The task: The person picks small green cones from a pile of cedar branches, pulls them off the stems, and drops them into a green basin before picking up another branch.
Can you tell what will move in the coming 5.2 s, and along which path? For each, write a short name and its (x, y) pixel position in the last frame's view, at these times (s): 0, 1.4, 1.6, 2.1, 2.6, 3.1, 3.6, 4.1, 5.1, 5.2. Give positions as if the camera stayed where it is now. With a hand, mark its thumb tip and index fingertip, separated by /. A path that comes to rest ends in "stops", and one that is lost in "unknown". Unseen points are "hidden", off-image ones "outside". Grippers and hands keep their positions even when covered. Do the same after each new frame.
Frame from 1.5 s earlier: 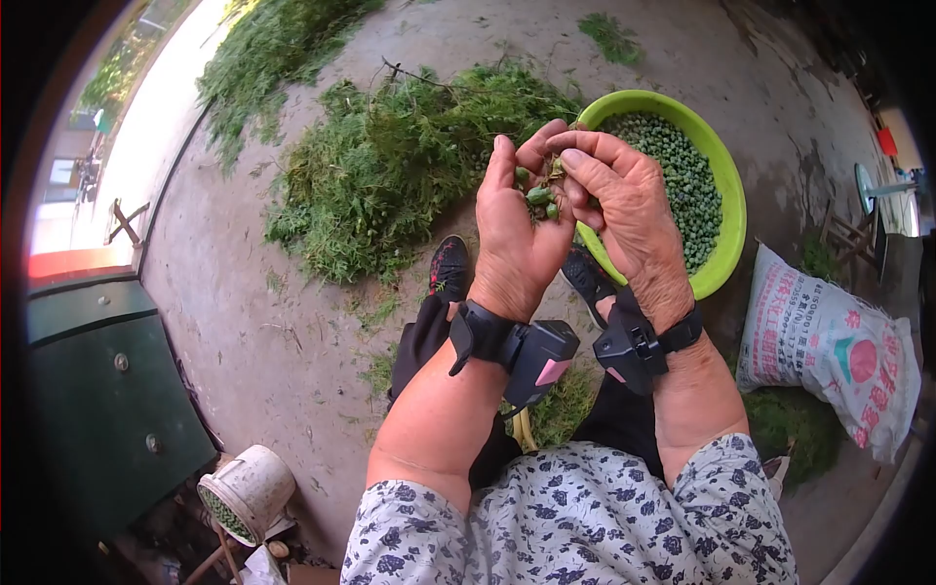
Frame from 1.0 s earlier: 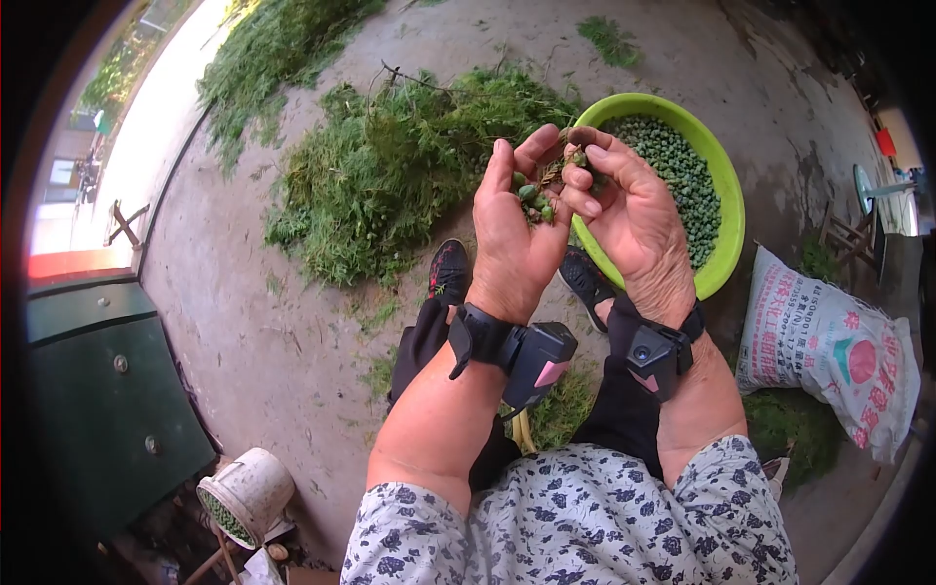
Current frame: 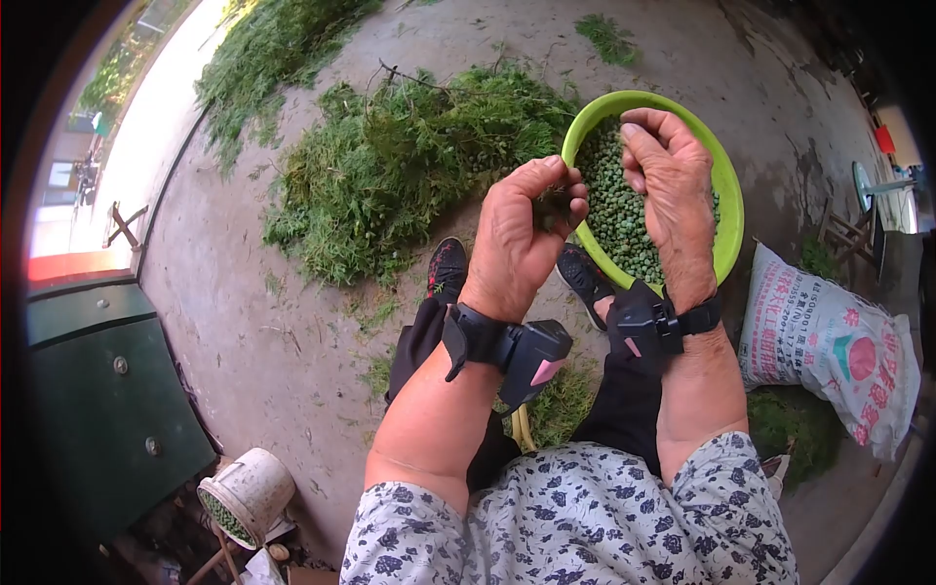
handful of green cones and cedar sprigs: (550, 208) (501, 178) (503, 178) (538, 184) (534, 191) (524, 185) (513, 191) (502, 195) (495, 184) (495, 183)
small green cone: hidden (485, 180) (489, 179) hidden hidden hidden (504, 186) (494, 188) (525, 167) (529, 173)
left hand: (551, 158)/(559, 164) (448, 140)/(504, 114) (456, 140)/(513, 117) (531, 145)/(543, 153) (527, 154)/(530, 157) (489, 143)/(525, 136) (466, 142)/(534, 122) (450, 141)/(519, 117) (441, 137)/(511, 112) (439, 138)/(508, 111)
right hand: (629, 124)/(622, 118) (524, 210)/(525, 188) (521, 207)/(521, 187) (569, 143)/(557, 143) (688, 128)/(679, 125) (647, 128)/(638, 118) (531, 174)/(526, 156) (525, 196)/(517, 175) (535, 173)/(524, 151) (532, 188)/(519, 171)

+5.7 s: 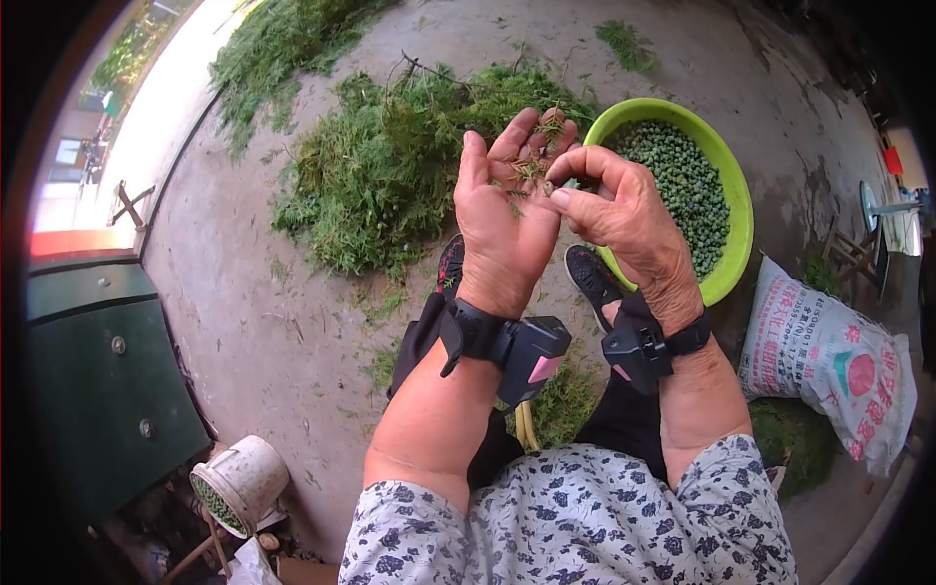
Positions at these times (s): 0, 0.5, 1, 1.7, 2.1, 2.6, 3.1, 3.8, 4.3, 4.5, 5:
handful of green cones and cedar sprigs: (528, 174) (569, 199) hidden hidden hidden hidden hidden hidden hidden hidden hidden
left hand: (473, 133)/(539, 113) (555, 149)/(599, 162) (648, 308)/(645, 277) (289, 180)/(319, 170) (348, 284)/(359, 281) (439, 245)/(443, 234) (423, 214)/(419, 207) (395, 190)/(392, 185) (403, 214)/(401, 219) (410, 218)/(407, 223) (415, 223)/(414, 227)
right hand: (558, 197)/(554, 187) (707, 149)/(708, 139) (762, 177)/(760, 166) (636, 170)/(627, 156) (547, 231)/(543, 222) (505, 177)/(509, 176) (511, 203)/(511, 201) (460, 222)/(457, 223) (427, 222)/(436, 220) stops

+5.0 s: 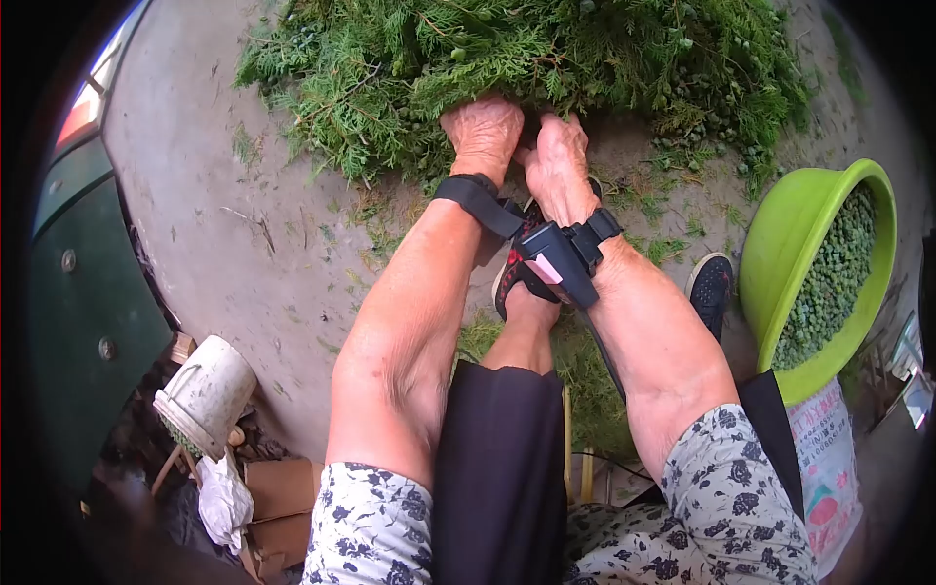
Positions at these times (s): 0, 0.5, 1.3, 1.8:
left hand: (506, 110)/(497, 112) (552, 113)/(540, 116) (498, 115)/(517, 122) (505, 86)/(545, 92)
right hand: (541, 120)/(539, 106) (564, 95)/(533, 90) (556, 127)/(539, 131) (561, 119)/(544, 115)

